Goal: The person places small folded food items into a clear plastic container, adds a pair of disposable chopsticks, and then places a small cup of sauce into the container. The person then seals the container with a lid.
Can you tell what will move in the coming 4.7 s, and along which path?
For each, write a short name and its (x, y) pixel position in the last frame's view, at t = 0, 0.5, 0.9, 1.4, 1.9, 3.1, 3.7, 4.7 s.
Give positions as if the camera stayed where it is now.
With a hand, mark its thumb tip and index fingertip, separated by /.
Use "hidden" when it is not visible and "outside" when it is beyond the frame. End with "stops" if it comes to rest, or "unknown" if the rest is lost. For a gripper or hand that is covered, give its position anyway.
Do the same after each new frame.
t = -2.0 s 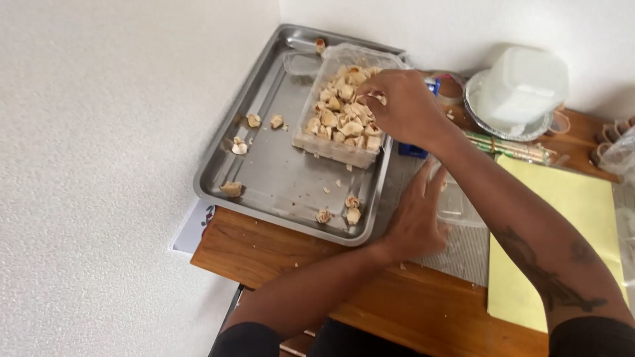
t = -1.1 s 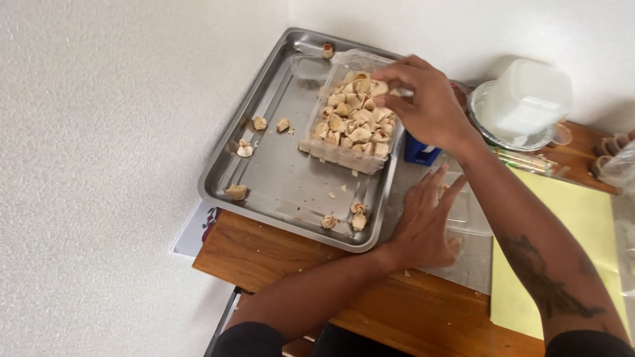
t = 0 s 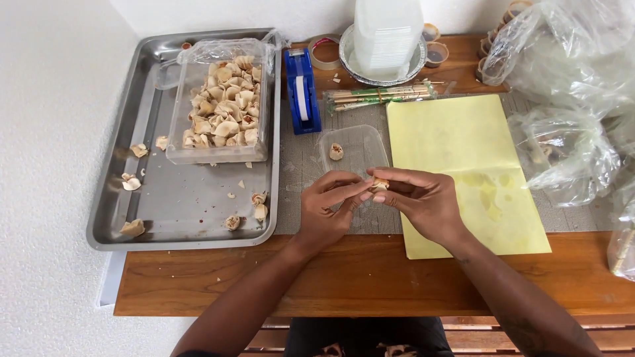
folded dumpling: (380, 184) (380, 187) (379, 191) (376, 196) (379, 206) (377, 143) (352, 165) (347, 170)
left hand: (370, 190)/(371, 182) (369, 191)/(362, 175) (371, 193)/(361, 172) (367, 194)/(355, 164) (371, 201)/(358, 159) (367, 197)/(327, 136) (367, 194)/(330, 131) (363, 187)/(331, 132)
right hand: (374, 198)/(376, 173) (378, 204)/(375, 175) (380, 204)/(373, 181) (375, 207)/(366, 189) (381, 217)/(371, 198) (371, 158)/(371, 136) (351, 172)/(340, 169) (352, 175)/(349, 174)

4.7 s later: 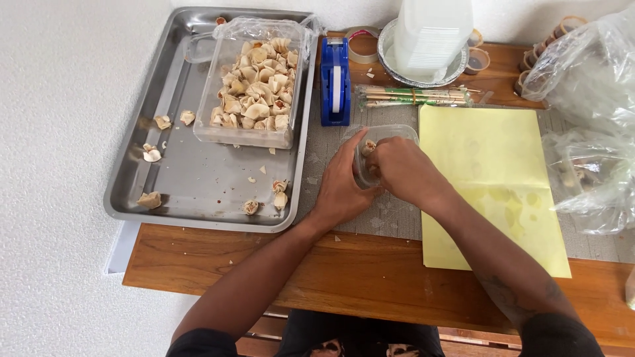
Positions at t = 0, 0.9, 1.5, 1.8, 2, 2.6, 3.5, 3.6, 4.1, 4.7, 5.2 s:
folded dumpling: hidden hidden hidden hidden hidden (250, 49) (321, 77) (349, 103) (382, 168) (374, 159) (391, 179)
left hand: (392, 187)/(366, 127) (391, 190)/(370, 131) (391, 189)/(367, 130) (367, 191)/(361, 128) (345, 184)/(351, 130) (340, 176)/(345, 131) (347, 169)/(350, 133) (349, 162)/(349, 136) (379, 174)/(385, 158) (376, 171)/(372, 150) (388, 187)/(389, 171)
right hand: (378, 173)/(375, 172) (378, 171)/(380, 176) (387, 166)/(383, 150) (385, 141)/(381, 139) (357, 100)/(365, 109) (240, 55)/(250, 38) (328, 84)/(324, 62) (352, 108)/(350, 73) (404, 168)/(410, 137) (410, 162)/(410, 162) (391, 184)/(387, 166)

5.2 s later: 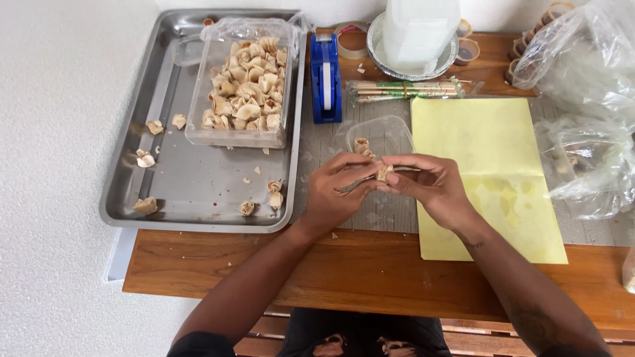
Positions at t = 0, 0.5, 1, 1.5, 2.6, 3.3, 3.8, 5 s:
folded dumpling: (384, 173) (388, 180) (385, 186) (387, 184) (387, 185) (413, 146) hidden (370, 173)
left hand: (382, 181)/(381, 165) (382, 183)/(380, 157) (383, 180)/(375, 152) (384, 186)/(373, 149) (383, 181)/(372, 156) (354, 159)/(351, 138) (386, 187)/(355, 122) (388, 185)/(360, 124)
right hand: (384, 178)/(379, 160) (389, 186)/(386, 169) (388, 190)/(384, 173) (383, 194)/(380, 174) (387, 188)/(382, 170) (420, 143)/(413, 130) (380, 175)/(370, 164) (404, 157)/(385, 133)

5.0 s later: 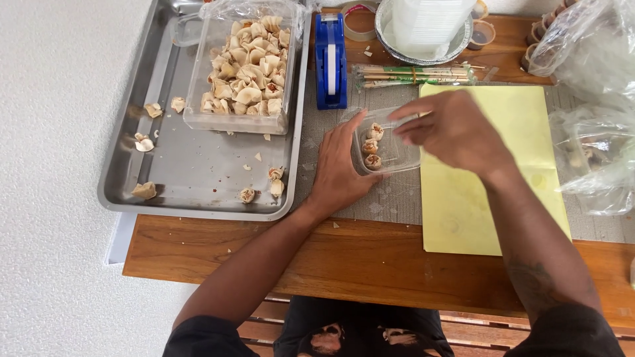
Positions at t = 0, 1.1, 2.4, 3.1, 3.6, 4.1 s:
left hand: (392, 175)/(365, 110) (393, 176)/(364, 110) (395, 176)/(369, 127) (394, 176)/(367, 116) (394, 177)/(365, 115) (397, 182)/(357, 112)
right hand: (411, 146)/(391, 121) (380, 141)/(368, 137) (386, 138)/(372, 122) (389, 162)/(378, 150) (396, 154)/(377, 124) (435, 141)/(442, 127)

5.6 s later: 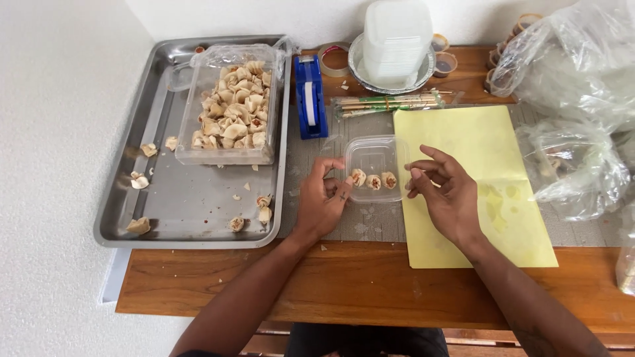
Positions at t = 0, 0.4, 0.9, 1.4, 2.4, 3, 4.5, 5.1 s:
small clear plastic container: (374, 170) (381, 185) (379, 183) (378, 201) stops
folded dumpling: (373, 181) (379, 202) (380, 202) (379, 218) stops
folded dumpling: (389, 180) (395, 203) (395, 202) (395, 216) stops
folded dumpling: (357, 178) (363, 196) (363, 197) (363, 213) stops
bundle of wrapped chopsticks: (388, 104) (388, 104) (388, 104) (388, 104) (387, 103) (387, 104) (378, 189) (372, 200)
orange rubber band: (387, 104) (387, 104) (387, 104) (387, 104) (387, 103) (385, 105) (377, 189) (370, 200)
left hand: (348, 181)/(342, 170) (347, 183)/(341, 192) (378, 194)/(368, 152) (357, 179)/(354, 149) (341, 176)/(357, 164) (346, 180)/(358, 167) (333, 174)/(347, 156) (349, 201)/(362, 170)
right hand: (417, 171)/(421, 149) (422, 165)/(427, 152) (396, 184)/(401, 149) (416, 174)/(428, 151) (423, 110)/(428, 91) (427, 98)/(423, 90) (426, 184)/(418, 179) (394, 202)/(394, 190)

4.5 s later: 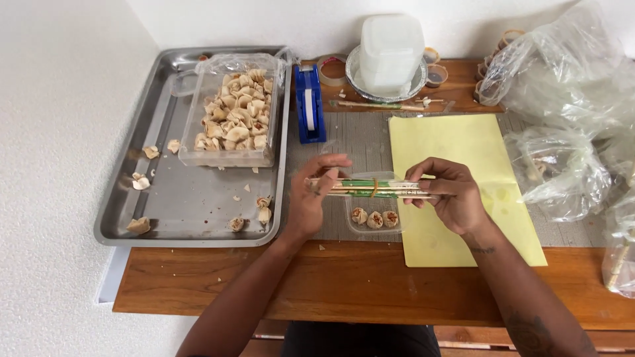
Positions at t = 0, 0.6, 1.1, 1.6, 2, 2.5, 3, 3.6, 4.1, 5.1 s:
bundle of wrapped chopsticks: (376, 187) (370, 197) (378, 199) (377, 199) (385, 181) (385, 180) (387, 178) (400, 157) (380, 168) (429, 126)
orange rubber band: (375, 187) (368, 197) (362, 199) (355, 200) (345, 180) (336, 178) (332, 172) hidden hidden hidden
left hand: (333, 171)/(346, 155) (349, 196)/(362, 167) (367, 215)/(369, 192) (372, 217)/(375, 187) (345, 196)/(343, 171) (347, 193)/(345, 171) (344, 190)/(336, 141) (308, 161)/(309, 151) (335, 164)/(326, 149) (329, 177)/(331, 155)
right hand: (421, 184)/(413, 179) (391, 200)/(391, 189) (392, 199)/(394, 191) (393, 194)/(397, 191) (414, 179)/(417, 173) (414, 179)/(416, 174) (413, 176)/(414, 171) (430, 159)/(431, 156) (407, 175)/(411, 166) (451, 140)/(455, 141)

